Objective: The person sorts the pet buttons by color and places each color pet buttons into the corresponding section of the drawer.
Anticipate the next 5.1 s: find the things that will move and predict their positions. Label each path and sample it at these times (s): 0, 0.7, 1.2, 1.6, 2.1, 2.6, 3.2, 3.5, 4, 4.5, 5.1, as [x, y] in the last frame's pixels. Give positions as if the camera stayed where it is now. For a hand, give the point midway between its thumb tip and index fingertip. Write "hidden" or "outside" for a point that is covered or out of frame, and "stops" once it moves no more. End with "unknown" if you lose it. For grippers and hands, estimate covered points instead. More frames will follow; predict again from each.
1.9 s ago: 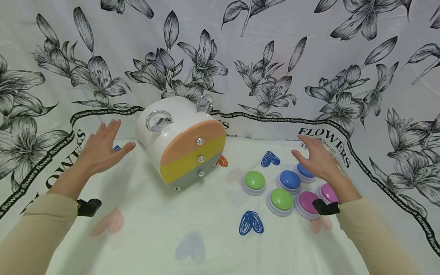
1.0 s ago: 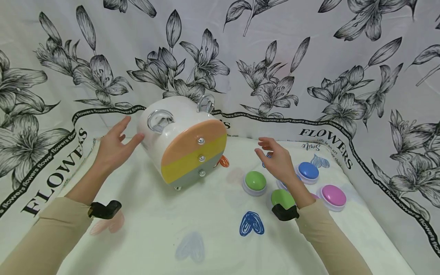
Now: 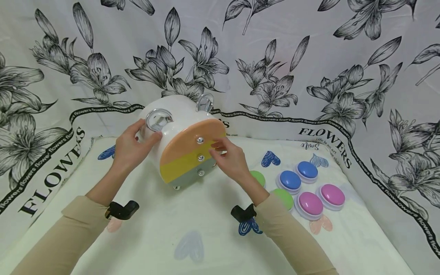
orange drawer: [193, 139] [193, 139] [192, 139] [194, 141] [197, 144] [200, 148] [203, 152] [204, 153] stops
right hand: [206, 146] [195, 142] [194, 140] [197, 142] [204, 148] [212, 155] [219, 162] [222, 166] [223, 169] [224, 171] [255, 175]

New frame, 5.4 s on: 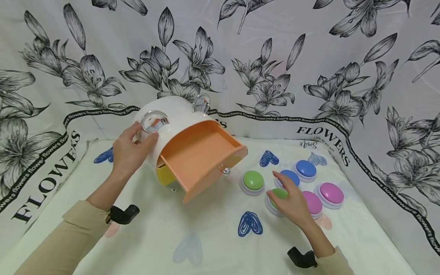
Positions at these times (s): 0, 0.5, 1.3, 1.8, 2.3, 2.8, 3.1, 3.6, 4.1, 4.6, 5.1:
green pet button: [277, 198] [277, 198] [279, 199] [278, 199] [279, 186] [282, 165] [282, 152] [275, 132] [252, 123] [217, 129] [196, 139]
right hand: [265, 183] [273, 192] [275, 198] [275, 198] [275, 185] [278, 163] [278, 151] [270, 130] [246, 122] [212, 127] [190, 137]

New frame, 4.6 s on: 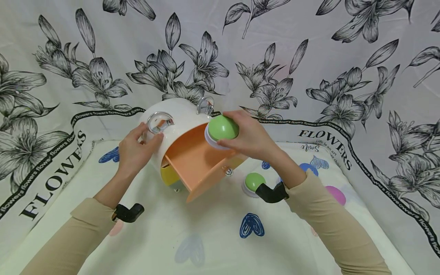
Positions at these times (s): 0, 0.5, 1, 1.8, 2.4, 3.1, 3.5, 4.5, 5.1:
green pet button: [222, 130] [202, 139] [190, 149] [185, 157] [187, 157] stops
right hand: [216, 128] [194, 138] [182, 148] [178, 155] [180, 151] [208, 129] [237, 124] [250, 167] [251, 181]

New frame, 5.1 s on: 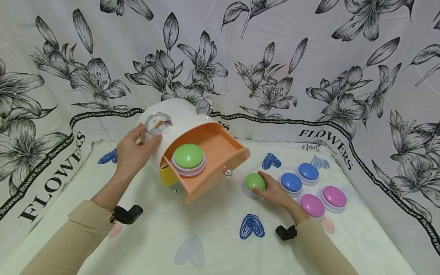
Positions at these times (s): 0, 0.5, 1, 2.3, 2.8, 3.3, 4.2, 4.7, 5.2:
green pet button: [254, 183] [255, 183] [257, 177] [258, 133] [242, 127] [226, 131] [215, 139] stops
right hand: [251, 181] [251, 183] [253, 177] [255, 132] [241, 126] [225, 130] [212, 137] [210, 141] [210, 140]

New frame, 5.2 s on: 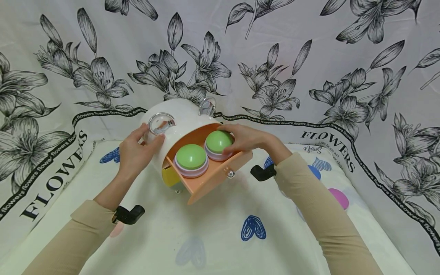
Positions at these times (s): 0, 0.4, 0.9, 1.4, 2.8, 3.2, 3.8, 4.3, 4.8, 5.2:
orange drawer: [210, 162] [210, 162] [210, 162] [210, 162] [211, 162] [210, 162] [207, 158] [202, 154] [199, 149] [196, 143]
right hand: [213, 141] [213, 135] [226, 127] [243, 136] [224, 174] [225, 172] [219, 162] [211, 155] [204, 148] [198, 144]

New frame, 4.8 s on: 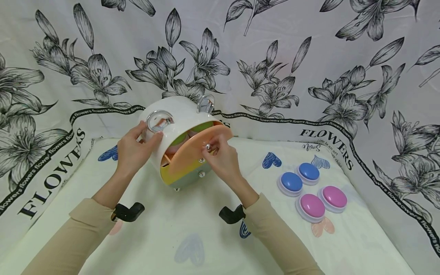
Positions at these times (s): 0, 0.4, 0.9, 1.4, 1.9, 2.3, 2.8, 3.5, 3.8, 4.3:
yellow drawer: [179, 173] [179, 173] [179, 173] [179, 173] [179, 173] [179, 173] [192, 160] [193, 161] [194, 161] [197, 163]
right hand: [202, 147] [197, 142] [194, 141] [194, 141] [199, 150] [197, 160] [196, 160] [198, 162] [199, 164] [204, 168]

